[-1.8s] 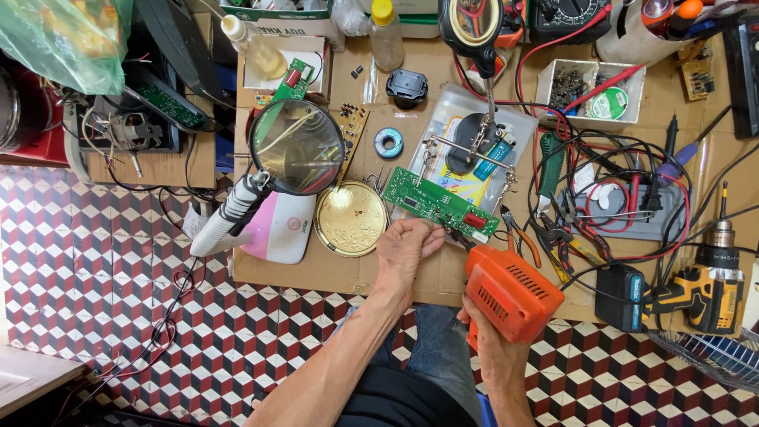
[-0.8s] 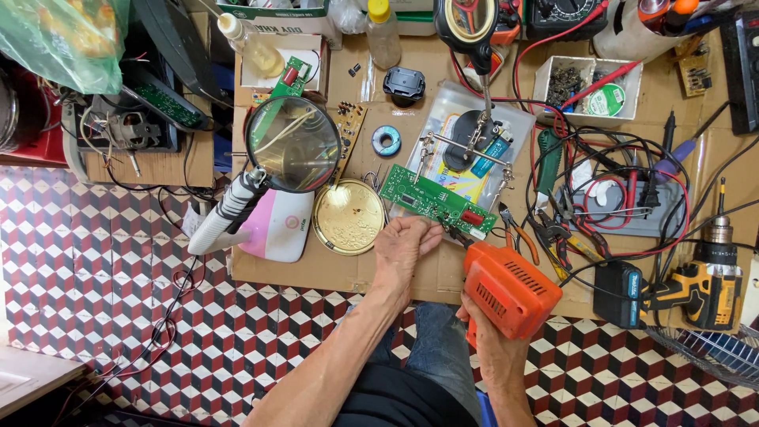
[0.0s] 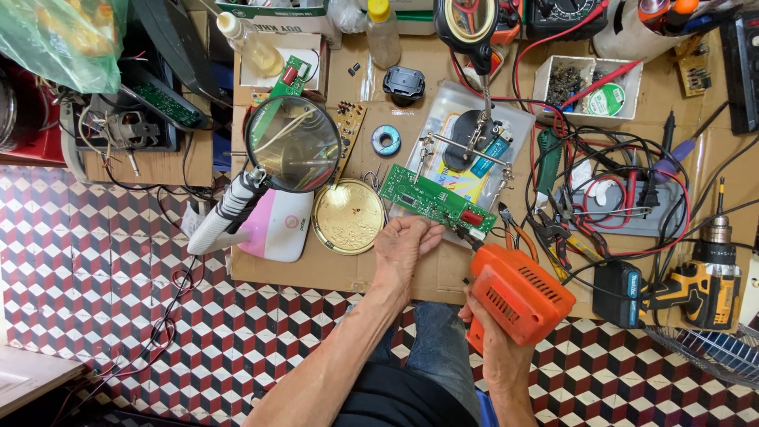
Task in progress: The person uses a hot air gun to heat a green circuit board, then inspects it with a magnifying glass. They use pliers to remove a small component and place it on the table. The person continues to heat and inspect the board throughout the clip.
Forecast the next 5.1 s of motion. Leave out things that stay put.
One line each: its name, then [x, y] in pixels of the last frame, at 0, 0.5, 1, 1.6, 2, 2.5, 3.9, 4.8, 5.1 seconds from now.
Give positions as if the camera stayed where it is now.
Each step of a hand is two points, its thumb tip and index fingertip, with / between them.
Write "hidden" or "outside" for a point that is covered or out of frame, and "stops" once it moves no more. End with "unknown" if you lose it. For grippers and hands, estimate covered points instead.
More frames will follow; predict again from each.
orange soldering gun: [518, 293] [527, 295] [527, 297] [531, 302] [534, 306] [537, 311] [466, 301] [460, 295] [458, 294]
left hand: [425, 220]/[428, 222] [425, 221]/[426, 222] [425, 220]/[428, 222] [425, 218]/[427, 220] [425, 218]/[428, 221] [409, 222]/[421, 231] [385, 226]/[386, 225] stops
right hand: [471, 297]/[470, 291] [480, 297]/[477, 293] [480, 302]/[480, 300] [485, 306]/[482, 301] [484, 307]/[486, 306] [488, 314]/[486, 306] [437, 315]/[448, 300] [433, 310]/[442, 286] [431, 308]/[441, 288]

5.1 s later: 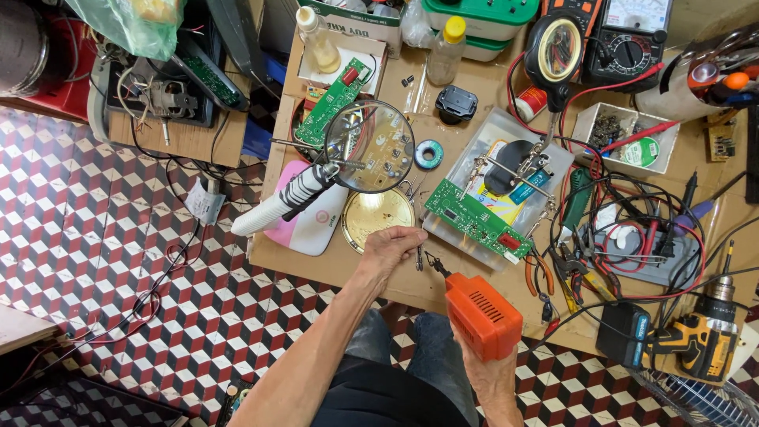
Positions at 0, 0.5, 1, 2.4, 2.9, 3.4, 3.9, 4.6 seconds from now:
orange soldering gun: [482, 314] [482, 314] [560, 361] [661, 156] [703, 292] [553, 345] [548, 343] [534, 336]
left hand: [423, 236]/[421, 237] [425, 237]/[423, 237] [402, 227]/[404, 227] [407, 275]/[403, 272] [438, 245]/[441, 244] [462, 242]/[464, 245] [468, 244]/[468, 246] [469, 244]/[467, 245]
right hand: [453, 323]/[464, 306] [455, 325]/[468, 307] [518, 357]/[528, 346] [628, 170]/[620, 176] [644, 282]/[657, 270] [505, 339]/[506, 329] [501, 337]/[500, 324] [489, 342]/[489, 325]

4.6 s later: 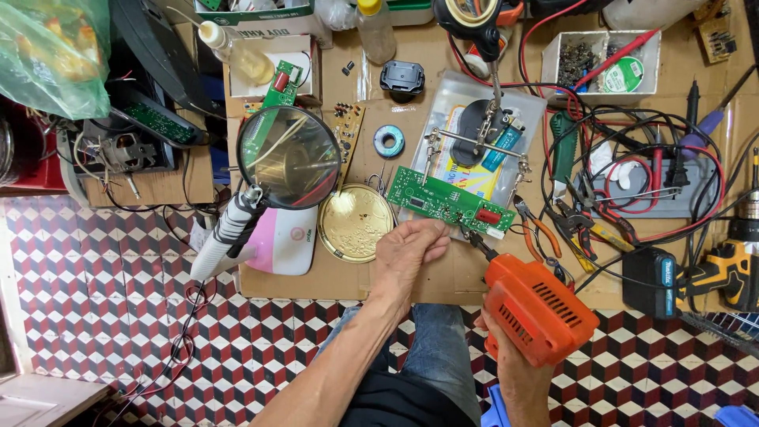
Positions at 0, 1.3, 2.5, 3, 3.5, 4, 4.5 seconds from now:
right hand: [489, 324]/[485, 306] [488, 321]/[488, 303] [478, 314]/[484, 307] [475, 313]/[479, 308] [479, 318]/[478, 304] [474, 310]/[475, 307] [475, 313]/[477, 304]

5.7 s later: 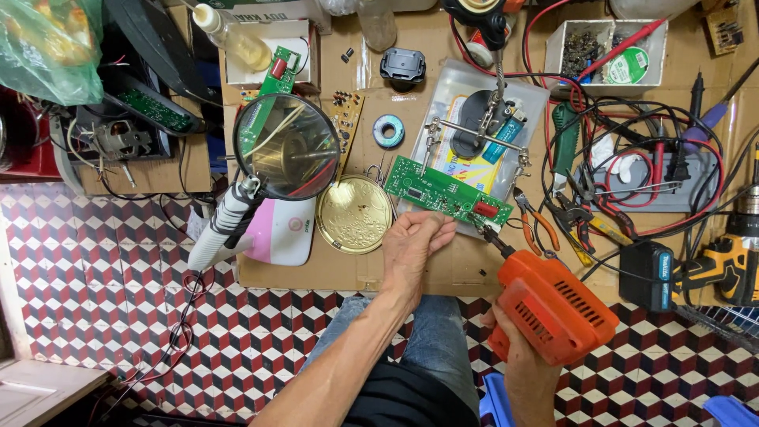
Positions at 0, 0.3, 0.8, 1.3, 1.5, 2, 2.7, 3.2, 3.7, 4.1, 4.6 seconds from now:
orange soldering gun: [553, 306] [556, 310] [555, 311] [554, 310] [548, 306] [528, 296] [530, 292] stops
right hand: [500, 315]/[496, 302] [505, 313]/[496, 304] [505, 324]/[499, 311] [503, 324]/[496, 303] [497, 316]/[494, 305] [488, 318]/[484, 298] [491, 318]/[486, 297] [481, 310]/[484, 299] [490, 315]/[488, 297] [488, 316]/[487, 297] [483, 311]/[483, 296]

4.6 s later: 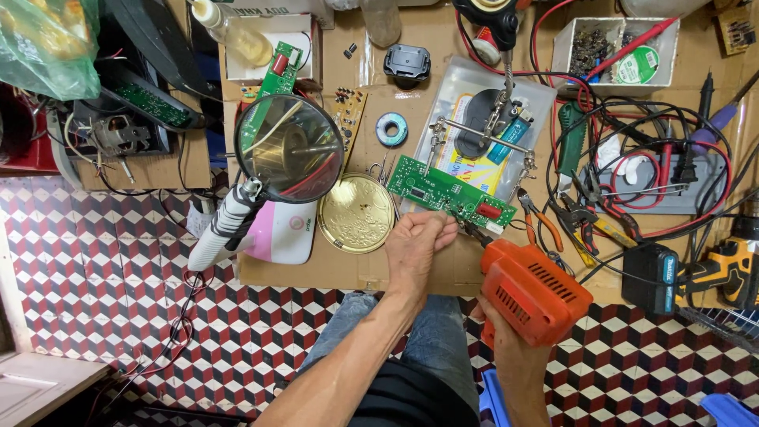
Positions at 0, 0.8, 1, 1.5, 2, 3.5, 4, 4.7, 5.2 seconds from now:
orange soldering gun: [533, 291] [537, 292] [543, 294] [552, 302] [637, 298] [614, 231] stops
green circuit board: [452, 192] [452, 192] [452, 192] [452, 192] [452, 192] [452, 192] [440, 183] stops
right hand: [484, 310]/[484, 296] [487, 308]/[489, 296] [493, 302]/[491, 298] [504, 305]/[497, 302] [603, 290]/[581, 276] [465, 230]/[488, 186] [467, 219]/[474, 176] stops

